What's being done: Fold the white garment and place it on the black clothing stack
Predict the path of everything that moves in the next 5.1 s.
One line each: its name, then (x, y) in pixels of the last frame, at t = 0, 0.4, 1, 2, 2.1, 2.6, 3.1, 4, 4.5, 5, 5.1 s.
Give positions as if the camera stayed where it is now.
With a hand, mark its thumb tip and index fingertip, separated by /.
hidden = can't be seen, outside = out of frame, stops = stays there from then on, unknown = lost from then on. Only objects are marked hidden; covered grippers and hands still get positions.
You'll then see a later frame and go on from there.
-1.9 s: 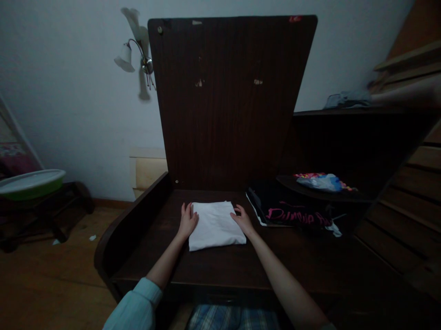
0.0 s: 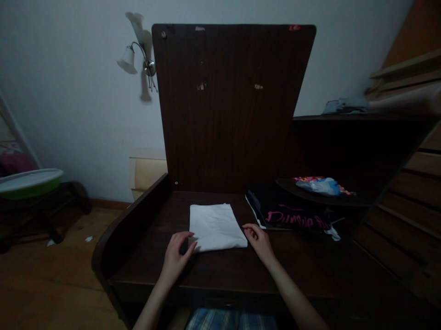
white T-shirt: (216, 227) (214, 227) (213, 229) (226, 240) (226, 240) (226, 242) (226, 242) (225, 244) stops
left hand: (195, 244)/(194, 237) (191, 250)/(200, 237) (193, 214)/(193, 205) (203, 247)/(198, 254) (204, 250)/(199, 255) (203, 250)/(200, 256) (203, 259)/(201, 254) (205, 256)/(209, 247) (199, 224)/(202, 219) (198, 221)/(200, 221) (197, 221)/(199, 220)
right hand: (245, 231)/(242, 230) (230, 254)/(224, 236) (216, 230)/(213, 232) (253, 248)/(255, 248) (253, 247)/(256, 249) (253, 246)/(256, 250) (253, 251)/(256, 247) (250, 255)/(245, 245) (198, 272)/(195, 255) (199, 265)/(195, 267) (199, 266)/(194, 267)

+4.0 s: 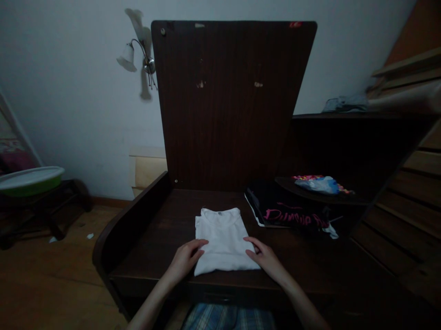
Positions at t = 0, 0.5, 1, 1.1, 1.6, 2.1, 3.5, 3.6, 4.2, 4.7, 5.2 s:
left hand: (204, 253)/(208, 244) (199, 221)/(201, 217) (197, 219)/(199, 218) (197, 218)/(198, 217) (199, 210)/(195, 216) (201, 214)/(196, 213) (196, 215)/(197, 212) (198, 218)/(199, 213) (199, 242)/(194, 229) (202, 261)/(200, 245) (201, 261)/(189, 257)
right hand: (248, 251)/(244, 242) (197, 268)/(194, 251) (197, 261)/(194, 263) (197, 262)/(192, 263) (189, 283)/(189, 272) (189, 284)/(189, 272) (242, 220)/(246, 223) (242, 221)/(246, 225) (252, 244)/(257, 253) (252, 257)/(256, 264) (252, 258)/(260, 262)

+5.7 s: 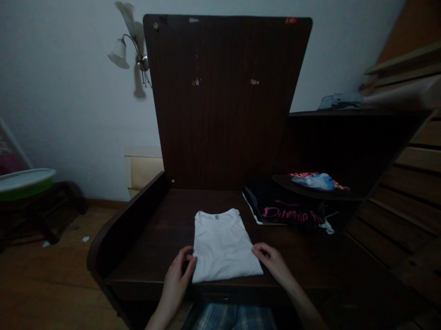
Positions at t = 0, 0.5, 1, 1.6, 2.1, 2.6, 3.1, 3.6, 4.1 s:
white T-shirt: (223, 246) (221, 246) (220, 244) (281, 185) (275, 200) (281, 199) stops
left hand: (195, 258)/(194, 250) (201, 246)/(193, 235) (204, 242)/(204, 231) (263, 194)/(260, 182) (268, 210)/(265, 202) (221, 209)/(223, 207) (208, 211)/(207, 205) (210, 214)/(205, 206) (213, 215)/(205, 207)
right hand: (253, 249)/(254, 256) (239, 241)/(244, 240) (237, 236)/(230, 223) (294, 181)/(289, 173) (277, 193)/(276, 191) (206, 244)/(195, 224) (217, 220)/(217, 207) (222, 219)/(225, 210) unknown

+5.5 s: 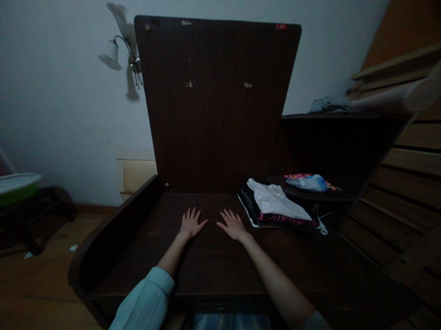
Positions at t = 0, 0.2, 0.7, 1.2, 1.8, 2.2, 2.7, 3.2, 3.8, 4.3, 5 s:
white T-shirt: (276, 201) (276, 201) (276, 201) (280, 201) (280, 204) (272, 200) (218, 227) (215, 229) (192, 219) (204, 199) (204, 182)

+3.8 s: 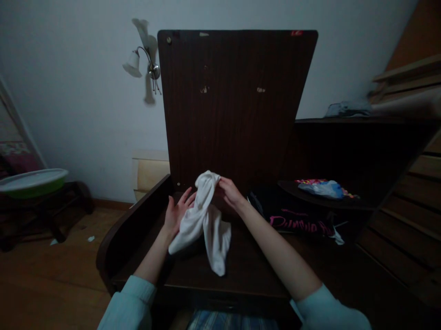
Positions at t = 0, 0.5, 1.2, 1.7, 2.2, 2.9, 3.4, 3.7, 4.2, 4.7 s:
white T-shirt: (205, 218) (216, 200) (217, 184) (209, 195) (185, 199) (184, 196) stops
black T-shirt with pink lettering: (295, 217) (295, 217) (295, 217) (295, 217) (295, 217) (293, 217) (293, 213) (270, 200) (236, 221) (227, 235)
left hand: (183, 195)/(193, 192) (188, 204)/(185, 198) (228, 234)/(228, 220) (165, 182)/(166, 185) (192, 209)/(191, 201) (206, 215)/(208, 214) (205, 214)/(207, 215) (210, 212)/(211, 214) (207, 220)/(212, 211) (177, 214)/(183, 207)
right hand: (213, 181)/(211, 183) (251, 161)/(246, 158) (246, 159)/(246, 152) (250, 179)/(250, 176) (243, 198)/(249, 189) (288, 205)/(288, 206) (311, 206)/(307, 203) (265, 186)/(256, 182) (240, 210)/(242, 197) (225, 271)/(222, 267)

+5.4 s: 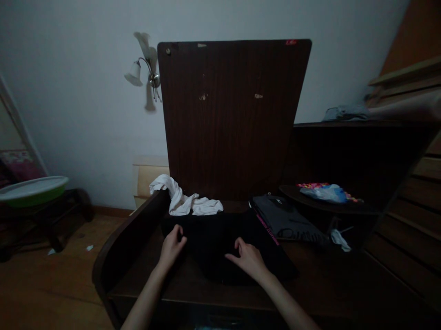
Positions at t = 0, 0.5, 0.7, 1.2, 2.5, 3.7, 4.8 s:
black T-shirt with pink lettering: (224, 246) (233, 249) (238, 250) (231, 252) (226, 253) (224, 261) (201, 185)
left hand: (183, 237)/(184, 234) (165, 234)/(171, 230) (175, 229)/(180, 226) (185, 248)/(189, 250) (181, 243)/(181, 244) (172, 273)/(172, 235) (159, 190)/(160, 175)
right hand: (232, 252)/(235, 250) (301, 211)/(303, 211) (347, 220)/(348, 221) (253, 255)/(250, 251) unknown

